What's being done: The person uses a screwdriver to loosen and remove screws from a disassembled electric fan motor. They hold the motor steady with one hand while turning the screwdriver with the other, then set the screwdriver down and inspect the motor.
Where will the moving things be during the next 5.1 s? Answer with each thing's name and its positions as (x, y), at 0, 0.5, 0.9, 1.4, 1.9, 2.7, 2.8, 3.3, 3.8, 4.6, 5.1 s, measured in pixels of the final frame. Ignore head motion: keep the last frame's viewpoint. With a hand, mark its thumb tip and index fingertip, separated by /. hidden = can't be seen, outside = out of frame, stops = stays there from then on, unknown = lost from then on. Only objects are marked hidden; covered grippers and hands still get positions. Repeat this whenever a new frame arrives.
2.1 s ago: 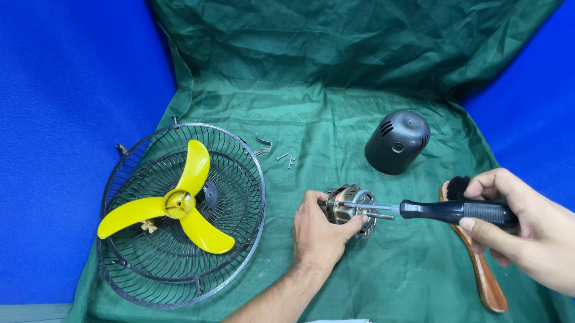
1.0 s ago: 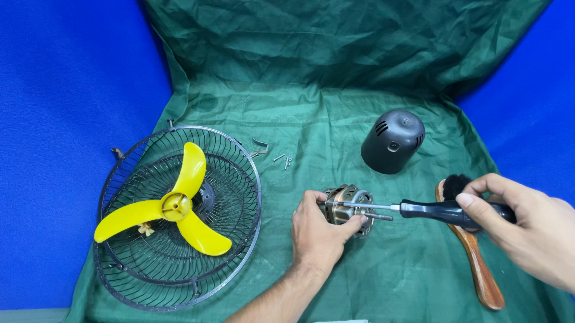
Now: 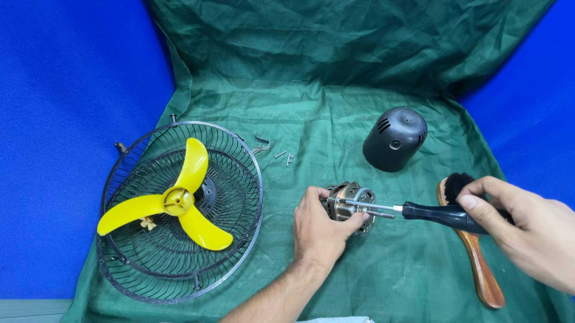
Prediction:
black-handled screwdriver: (431, 214) (430, 215) (426, 217) (424, 209) (420, 210) (418, 212) (419, 211) (423, 212) (419, 215) (418, 222) (418, 225)
right hand: (461, 201)/(465, 202) (452, 226)/(462, 210) (454, 218)/(459, 209) (452, 220)/(459, 204) (435, 222)/(439, 190) (439, 219)/(449, 203) (433, 226)/(439, 191) (452, 219)/(461, 216) (440, 233)/(449, 208) (442, 216)/(454, 240) (431, 247)/(434, 221)

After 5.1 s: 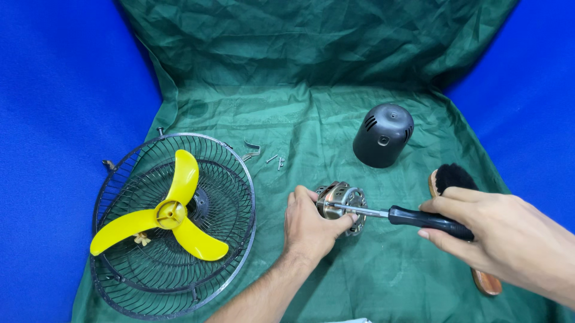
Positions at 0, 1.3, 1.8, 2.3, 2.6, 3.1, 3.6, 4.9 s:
black-handled screwdriver: (410, 217) (404, 209) (399, 212) (401, 208) (396, 191) (380, 213) (401, 200) (392, 198)
right hand: (423, 238)/(425, 212) (420, 221)/(416, 197) (420, 216)/(418, 211) (417, 229)/(418, 203) (411, 205)/(406, 182) (389, 233)/(402, 213) (414, 214)/(426, 197) (415, 215)/(412, 193)

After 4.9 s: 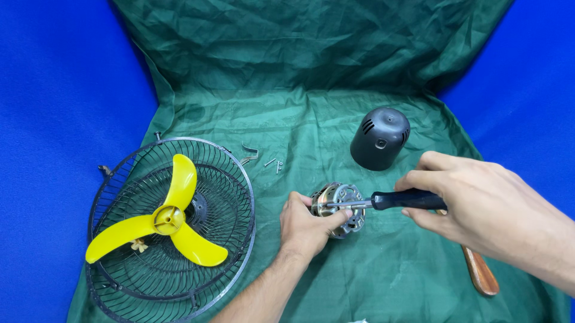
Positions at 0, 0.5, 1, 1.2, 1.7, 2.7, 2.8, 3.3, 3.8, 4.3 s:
black-handled screwdriver: (390, 200) (392, 199) (392, 201) (392, 201) (392, 205) (432, 180) (436, 187) (401, 193) (373, 200) (373, 201)
metal fan motor: (339, 209) (340, 208) (339, 208) (340, 210) (340, 210) (333, 202) (334, 201) (332, 195) (337, 199) (339, 198)
left hand: (349, 215)/(311, 208) (350, 215)/(311, 207) (351, 218)/(313, 204) (352, 219)/(314, 205) (351, 220)/(312, 206) (335, 199)/(308, 192) (334, 193)/(310, 183) (321, 183)/(309, 178) (327, 187)/(321, 177) (287, 171)/(284, 164)
right hand: (412, 217)/(410, 195) (411, 213)/(412, 191) (410, 213)/(408, 192) (398, 213)/(396, 188) (418, 212)/(417, 203) (445, 197)/(432, 189) (437, 202)/(424, 198) (379, 200)/(367, 190) (348, 202)/(352, 179) (344, 203)/(350, 189)

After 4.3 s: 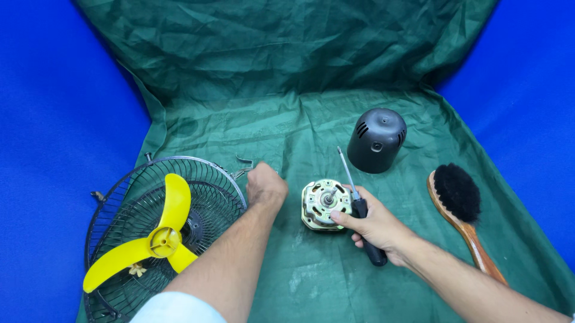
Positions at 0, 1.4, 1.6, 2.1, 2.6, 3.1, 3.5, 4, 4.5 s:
black-handled screwdriver: (359, 205) (339, 188) (337, 195) (316, 201) (314, 179) (321, 174) (317, 173) (333, 170) (339, 172)
metal fan motor: (325, 205) (317, 207) (312, 207) (312, 203) (317, 204) (324, 200) (332, 200) (337, 203) (337, 202)
small silver screw: hidden hidden hidden (301, 212) (308, 206) (315, 196) (319, 191) hidden hidden
left hand: (275, 182)/(271, 175) (305, 207)/(301, 200) (292, 216)/(287, 203) (299, 211)/(304, 211) (306, 205)/(304, 205) (314, 197)/(308, 198) (317, 195)/(306, 193) (318, 195)/(314, 187) (285, 182)/(283, 178)
right hand: (328, 211)/(337, 195) (320, 198)/(322, 199) (325, 206)/(325, 197) (314, 211)/(314, 199) (320, 191)/(313, 177) (326, 189)/(319, 173) (322, 191)/(319, 174) (323, 189)/(332, 180) (323, 192)/(341, 179)

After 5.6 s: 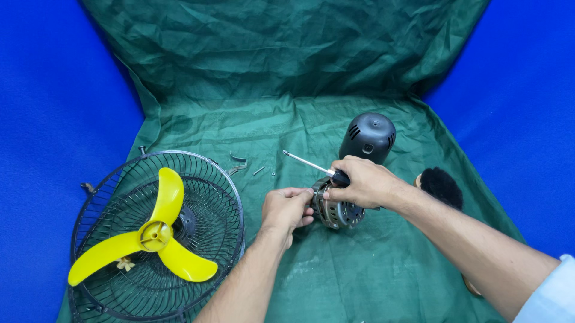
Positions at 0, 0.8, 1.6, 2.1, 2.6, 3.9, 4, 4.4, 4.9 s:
black-handled screwdriver: (339, 177) (324, 187) (323, 186) (331, 180) (398, 191) (397, 193) (397, 194) (395, 191) (395, 178)
left hand: (310, 191)/(312, 194) (308, 200)/(312, 204) (307, 193)/(311, 199) (315, 198)/(316, 204) (318, 196)/(318, 201) stops
right hand: (325, 197)/(334, 181) (321, 206)/(322, 184) (318, 202)/(323, 180) (341, 191)/(324, 170) (415, 203)/(396, 182) (413, 196)/(415, 190) (412, 194)/(415, 191) (418, 203)/(417, 181) (425, 179)/(428, 147)

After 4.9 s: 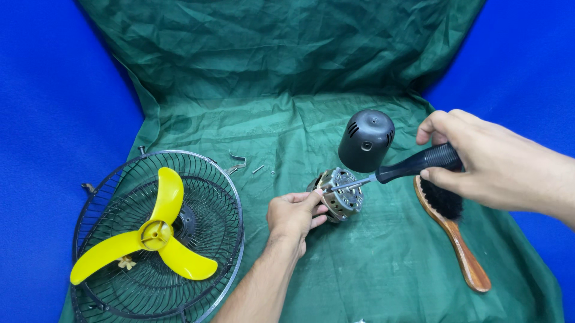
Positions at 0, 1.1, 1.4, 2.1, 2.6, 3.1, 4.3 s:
black-handled screwdriver: (394, 171) (395, 170) (399, 173) (398, 175) (393, 175) (384, 170) (380, 170)
right hand: (423, 172)/(426, 141) (417, 165)/(424, 137) (422, 153)/(438, 144) (423, 169)/(430, 153) (415, 163)/(426, 156) (400, 152)/(409, 142) (400, 157)/(411, 140)

